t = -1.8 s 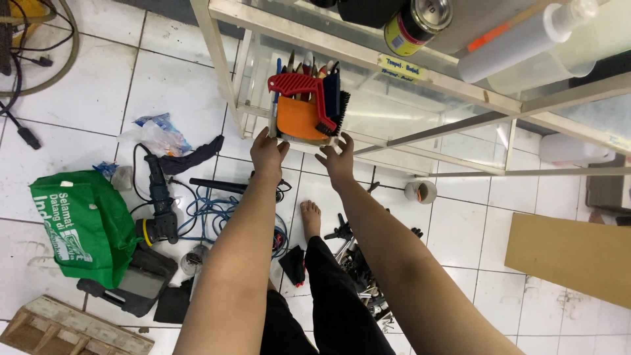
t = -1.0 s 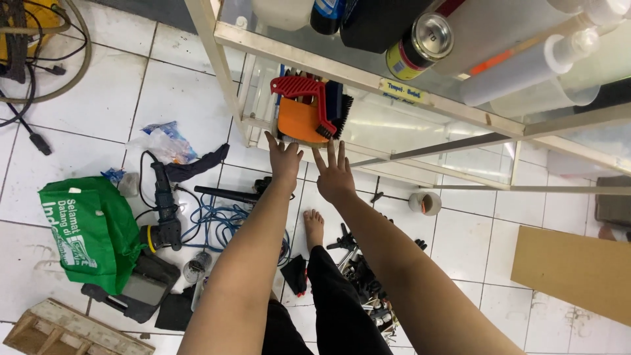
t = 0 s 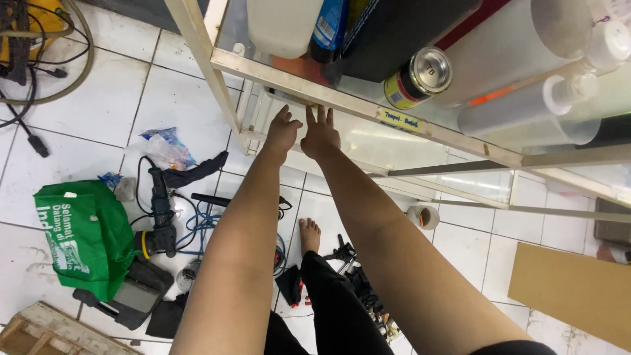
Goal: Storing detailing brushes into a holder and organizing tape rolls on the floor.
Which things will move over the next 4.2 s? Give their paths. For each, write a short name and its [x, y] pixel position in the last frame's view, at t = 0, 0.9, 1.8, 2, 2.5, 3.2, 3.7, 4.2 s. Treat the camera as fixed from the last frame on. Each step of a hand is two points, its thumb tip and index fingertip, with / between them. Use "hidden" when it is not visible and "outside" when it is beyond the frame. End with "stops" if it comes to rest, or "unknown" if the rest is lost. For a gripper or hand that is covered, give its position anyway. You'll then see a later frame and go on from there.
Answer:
left hand: [300, 124]/[285, 108] [298, 256]/[289, 236] [280, 336]/[280, 307] [277, 339]/[277, 312] [285, 349]/[283, 326] outside outside [313, 337]/[308, 315]
right hand: [308, 141]/[308, 108] [323, 259]/[332, 238] outside/[366, 343] outside/[373, 350] outside outside outside [355, 347]/[355, 333]

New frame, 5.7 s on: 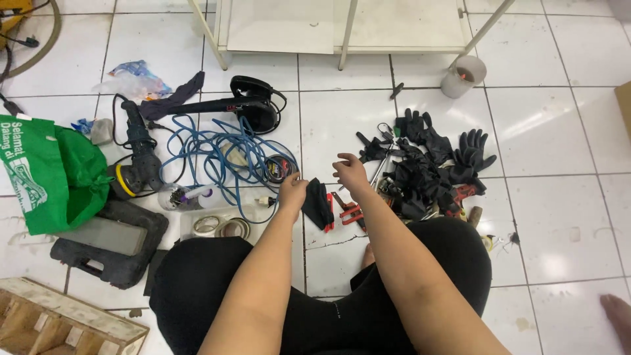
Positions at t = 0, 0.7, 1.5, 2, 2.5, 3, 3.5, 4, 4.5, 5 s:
red-handled pliers: [350, 214] [350, 214] [350, 214] [347, 207] [336, 216] [329, 213] [327, 211] [329, 206] [331, 201] [331, 201]
left hand: [306, 182]/[299, 175] [330, 189]/[323, 186] [349, 202]/[341, 194] [349, 224]/[342, 205] [344, 222]/[340, 217] [329, 216]/[326, 212] [325, 209]/[322, 205] [314, 210]/[306, 204] [298, 204]/[290, 198] [291, 204]/[284, 198]
right hand: [335, 165]/[339, 157] [362, 197]/[367, 192] [354, 204]/[362, 197] [356, 214]/[359, 198] [345, 204]/[352, 193] [327, 205]/[334, 190] [329, 202]/[334, 191] [327, 200]/[331, 190] [304, 204]/[305, 194] [296, 200]/[296, 193]

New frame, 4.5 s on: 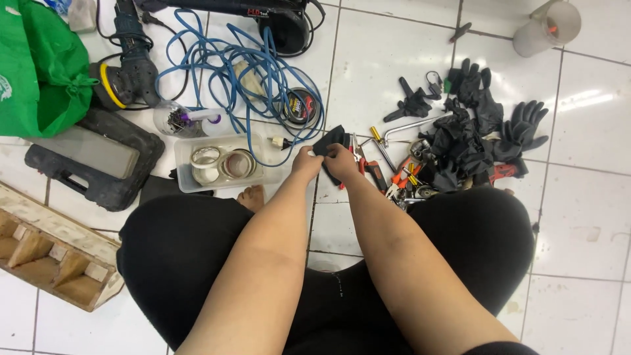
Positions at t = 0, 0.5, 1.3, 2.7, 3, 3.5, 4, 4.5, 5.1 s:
clear plastic tub of tape rolls: [221, 163] [221, 163] [222, 164] [264, 169] [267, 169] [299, 164] [323, 159] [318, 159] [327, 160]
blue extension cord: [239, 77] [239, 77] [239, 77] [247, 84] [245, 80] [251, 78] [253, 79] [252, 81] [247, 82]
left hand: [321, 158]/[310, 148] [312, 157]/[305, 148] [262, 167]/[241, 157] [273, 144]/[270, 145] [266, 138]/[263, 139] [271, 135]/[268, 135] [287, 141]/[280, 142] [292, 149]/[275, 151] [300, 151]/[285, 154]
right hand: [326, 158]/[328, 147] [318, 152]/[318, 144] [264, 145]/[272, 143] [307, 149]/[314, 129] [305, 164]/[307, 146] [322, 158]/[336, 147] [349, 162]/[360, 149] [350, 161]/[356, 152] [363, 162]/[368, 150]

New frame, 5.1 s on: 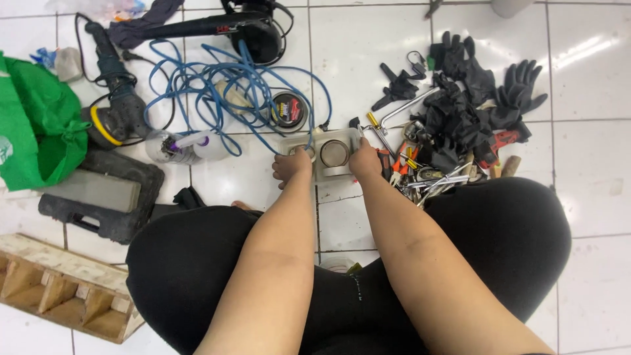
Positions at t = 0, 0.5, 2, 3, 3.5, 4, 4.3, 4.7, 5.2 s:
clear plastic tub of tape rolls: [322, 156] [316, 153] [300, 165] [291, 168] [291, 168] [291, 168] [291, 168] [291, 168] [298, 173]
clear jar of screws: [168, 147] [168, 147] [168, 147] [168, 147] [181, 149] [192, 155] [199, 169] stops
spray bottle with purple nozzle: [204, 145] [204, 145] [204, 145] [204, 145] [215, 145] [222, 134] stops
left hand: [295, 151]/[281, 157] [290, 150]/[267, 156] [296, 195]/[283, 181] [224, 187]/[205, 179] [205, 167]/[188, 157] [201, 165]/[202, 168] [207, 180]/[201, 182] [274, 173]/[264, 166] [332, 161]/[330, 153]
right hand: [359, 151]/[362, 139] [348, 150]/[352, 138] [323, 178]/[328, 155] [231, 175]/[220, 165] [228, 156]/[237, 150] [220, 135]/[227, 123] [219, 134]/[233, 117] [280, 130]/[282, 120] [336, 175]/[340, 161]

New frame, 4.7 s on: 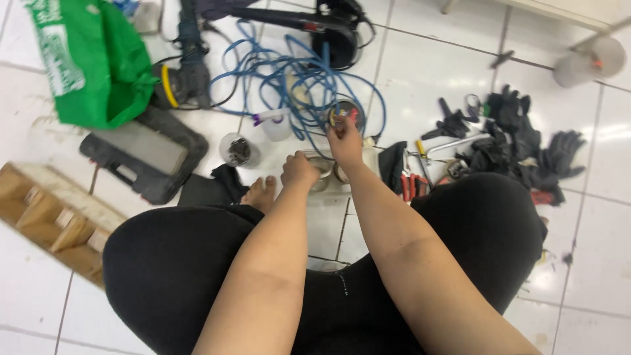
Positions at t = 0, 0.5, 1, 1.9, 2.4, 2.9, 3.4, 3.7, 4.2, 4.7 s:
left hand: [312, 169]/[303, 160] [370, 172]/[370, 164] [366, 191]/[367, 175] [388, 206]/[389, 194] [396, 202]/[396, 179] [392, 197]/[392, 172] [399, 196]/[395, 176] [394, 193]/[389, 180] [376, 181]/[377, 174] [315, 188]/[307, 177]
right hand: [332, 129]/[335, 120] [366, 187]/[371, 174] [377, 202]/[376, 193] [413, 203]/[415, 196] [436, 196]/[437, 185] [427, 193]/[434, 185] [427, 196]/[435, 184] [426, 194]/[431, 185] [382, 176]/[383, 167] [332, 176]/[331, 170]

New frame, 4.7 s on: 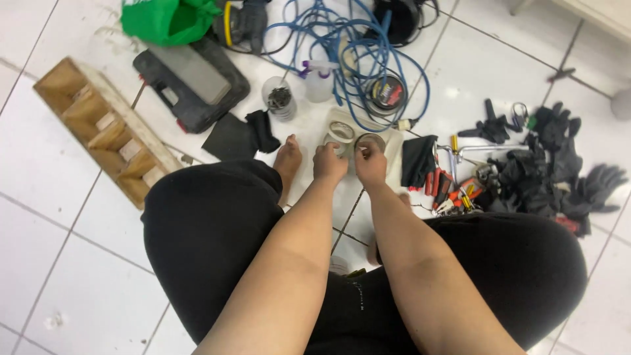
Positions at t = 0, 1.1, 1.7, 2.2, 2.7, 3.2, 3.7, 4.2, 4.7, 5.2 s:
long gray case: [194, 71] [194, 71] [194, 71] [200, 67] [203, 87] [219, 97] [220, 75] [332, 67] [366, 121] [437, 127]
left hand: [341, 158]/[336, 147] [283, 166]/[274, 158] [235, 155]/[232, 153] [229, 136]/[226, 136] [233, 102]/[217, 117] [258, 108]/[228, 128] [261, 73]/[240, 101] [351, 78]/[337, 89] [384, 127]/[381, 134] [432, 98]/[425, 113]
right hand: [360, 151]/[360, 146] [289, 149]/[288, 143] [225, 133]/[235, 107] [217, 106]/[227, 78] [240, 131]/[248, 101] [257, 149]/[266, 113] [272, 136]/[281, 93] [337, 139]/[373, 109] [372, 178]/[400, 145] [451, 188]/[482, 142]

